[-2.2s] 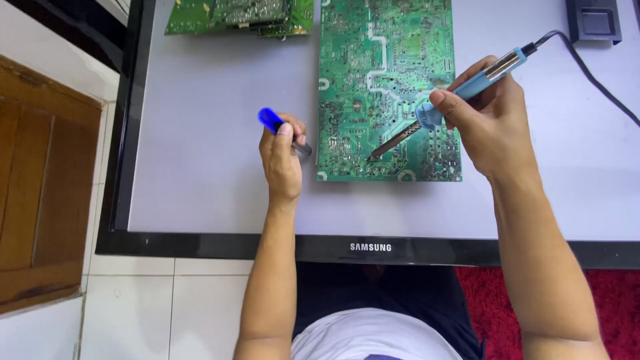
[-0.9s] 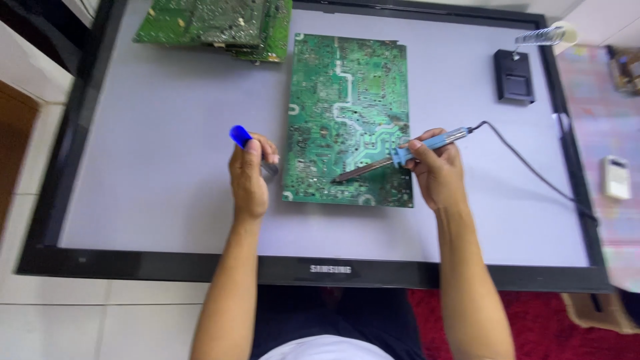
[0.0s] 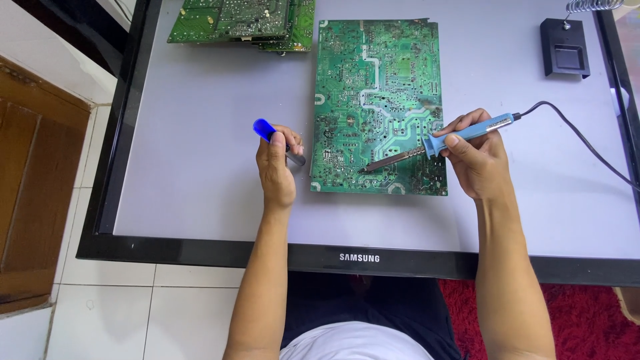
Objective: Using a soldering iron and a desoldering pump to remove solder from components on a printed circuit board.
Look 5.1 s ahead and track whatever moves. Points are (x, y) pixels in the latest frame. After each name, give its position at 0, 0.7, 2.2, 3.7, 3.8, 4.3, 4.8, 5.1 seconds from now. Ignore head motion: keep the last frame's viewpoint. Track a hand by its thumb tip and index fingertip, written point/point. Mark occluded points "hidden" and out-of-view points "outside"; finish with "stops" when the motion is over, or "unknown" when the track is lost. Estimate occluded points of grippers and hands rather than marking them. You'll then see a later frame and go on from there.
light blue soldering iron: (441, 143) (449, 167) (445, 146) (388, 96) (387, 95) (410, 104) stops
blue and silver desoldering pump: (278, 141) (276, 143) (250, 144) (296, 150) stops
left hand: (276, 133)/(293, 146) (272, 136)/(290, 147) (234, 134)/(258, 140) (287, 140)/(309, 152) (286, 138)/(309, 152) (280, 136)/(303, 150) stops
right hand: (446, 134)/(458, 126) (460, 155)/(471, 158) (451, 124)/(466, 130) (382, 78)/(390, 73) (380, 79)/(387, 73) (412, 82)/(415, 79) (416, 92)/(422, 84) (419, 89)/(424, 84)

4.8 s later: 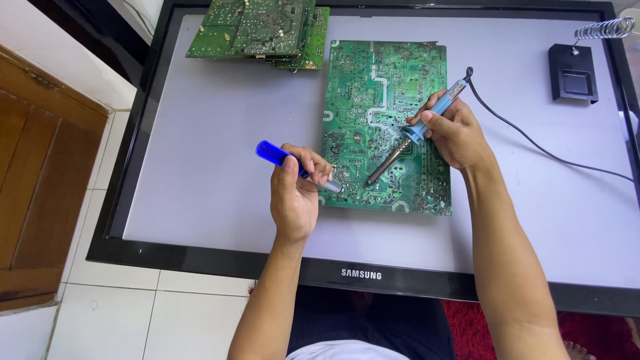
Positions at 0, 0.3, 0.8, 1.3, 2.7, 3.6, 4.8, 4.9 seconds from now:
light blue soldering iron: (419, 129) (421, 126) (417, 127) (400, 126) (449, 165) (444, 220) (451, 204) (451, 203)
blue and silver desoldering pump: (299, 167) (299, 165) (298, 164) (291, 162) (269, 165) (282, 166) (322, 166) (325, 167)
left hand: (286, 158)/(307, 170) (287, 156)/(307, 168) (284, 155)/(306, 168) (284, 155)/(301, 169) (257, 157)/(276, 165) (265, 156)/(287, 165) (314, 158)/(334, 168) (315, 158)/(336, 169)
right hand: (422, 113)/(429, 105) (426, 110)/(431, 105) (419, 110)/(426, 103) (398, 126)/(397, 113) (452, 157)/(470, 159) (453, 204)/(462, 223) (463, 185)/(470, 205) (464, 184)/(471, 204)

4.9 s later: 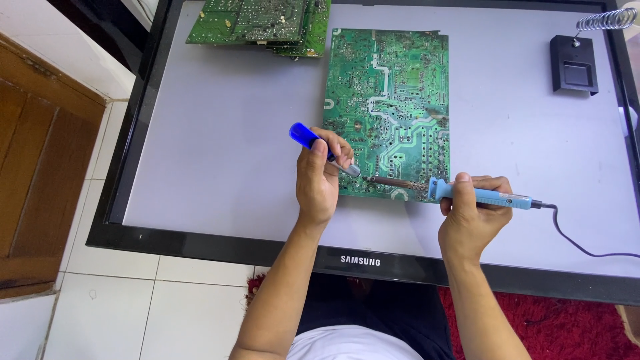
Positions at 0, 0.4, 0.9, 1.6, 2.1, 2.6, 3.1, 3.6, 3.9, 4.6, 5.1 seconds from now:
light blue soldering iron: (449, 191) (471, 192) (479, 187) (472, 166) (464, 171) (461, 166) (458, 151) (446, 129) (455, 145) (455, 138) (450, 134)
blue and silver desoldering pump: (325, 151) (338, 151) (303, 143) (290, 147) (279, 149) (276, 152) (290, 153) (291, 149) (290, 152) (291, 154) (277, 154)
left hand: (316, 142)/(336, 154) (337, 144)/(350, 156) (276, 146)/(308, 140) (291, 139)/(304, 144) (276, 139)/(289, 143) (272, 143)/(282, 144) (289, 144)/(301, 149) (292, 143)/(302, 150) (290, 145)/(301, 150) (291, 149)/(303, 152) (274, 148)/(283, 151)
right hand: (463, 172)/(469, 192) (491, 176)/(496, 195) (497, 168)/(504, 188) (487, 148)/(491, 152) (474, 158)/(492, 160) (467, 151)/(488, 156) (463, 131)/(483, 137) (448, 109)/(466, 114) (463, 126)/(478, 130) (459, 118)/(483, 124) (456, 112)/(478, 120)

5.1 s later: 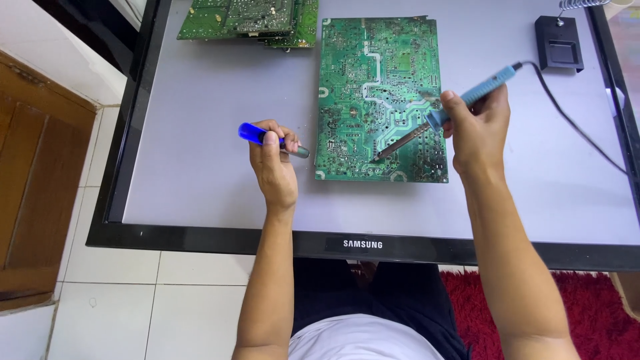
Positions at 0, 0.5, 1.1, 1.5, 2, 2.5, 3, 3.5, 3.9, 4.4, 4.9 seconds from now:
light blue soldering iron: (443, 114) (415, 92) (401, 87) (426, 100) (424, 106) (477, 116) (460, 123) (445, 122) stops
blue and silver desoldering pump: (274, 141) (281, 143) (289, 138) (292, 139) (317, 139) (351, 132) (295, 123) (286, 139) (298, 129) (300, 131) (304, 127)
left hand: (271, 135)/(280, 137) (282, 137)/(289, 141) (285, 131)/(293, 137) (288, 132)/(297, 137) (315, 133)/(324, 139) (355, 127)/(364, 134) (265, 124)/(299, 122) (263, 127)/(293, 143) (302, 124)/(316, 121) (304, 125)/(318, 128) (309, 123)/(320, 122)
right hand: (447, 92)/(469, 98) (408, 71)/(430, 65) (389, 71)/(407, 60) (425, 75)/(444, 80) (419, 98)/(439, 84) (486, 101)/(503, 94) (469, 111)/(485, 106) (450, 111)/(463, 99) (454, 110)/(468, 93) (446, 102)/(466, 88) (449, 113)/(464, 89)

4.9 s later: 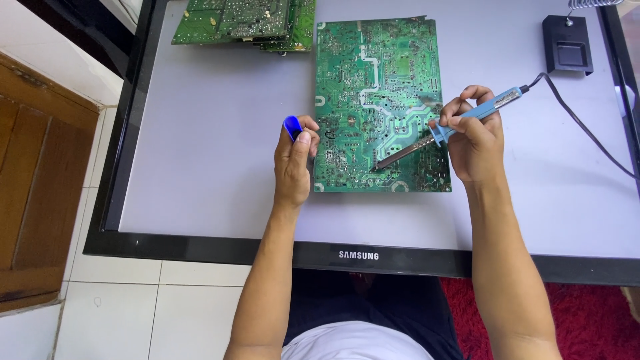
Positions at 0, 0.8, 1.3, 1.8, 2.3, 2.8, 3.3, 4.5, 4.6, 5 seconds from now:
light blue soldering iron: (449, 129) (448, 127) (449, 131) (453, 141) (459, 146) (457, 148) (460, 154) (457, 134) (454, 136) (435, 154)
right hand: (450, 120)/(467, 96) (445, 120)/(465, 107) (447, 128)/(468, 112) (459, 141)/(473, 129) (465, 134)/(474, 133) (464, 135)/(478, 138) (470, 134)/(483, 144) (464, 113)/(480, 116) (456, 118)/(476, 120) (432, 167)/(434, 158)

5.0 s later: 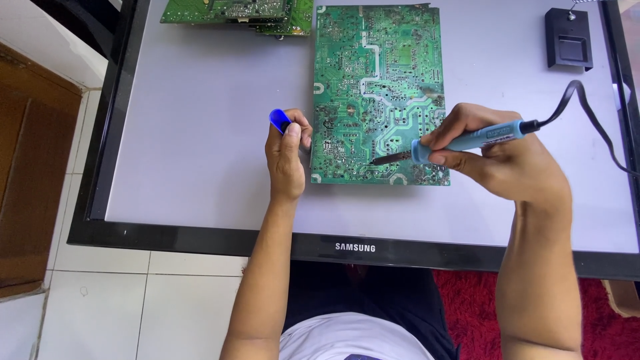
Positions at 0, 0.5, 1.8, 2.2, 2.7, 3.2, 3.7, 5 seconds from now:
light blue soldering iron: (438, 147) (418, 134) (435, 146) (482, 146) (501, 142) (459, 148) (462, 150) (461, 142)
blue and silver desoldering pump: (288, 132) (288, 132) (328, 131) (343, 136) (360, 133) (277, 132) (296, 120) (295, 125)
left hand: (294, 126)/(306, 127) (296, 126)/(307, 129) (329, 125)/(340, 126) (348, 128)/(360, 131) (374, 145)/(375, 131) (247, 127)/(285, 137) (300, 114)/(318, 116) (299, 121)/(315, 120)
right hand: (434, 160)/(437, 151) (403, 142)/(410, 139) (423, 153)/(428, 150) (479, 138)/(489, 138) (503, 130)/(511, 133) (463, 137)/(474, 138) (472, 133)/(484, 143) (469, 122)/(482, 134)

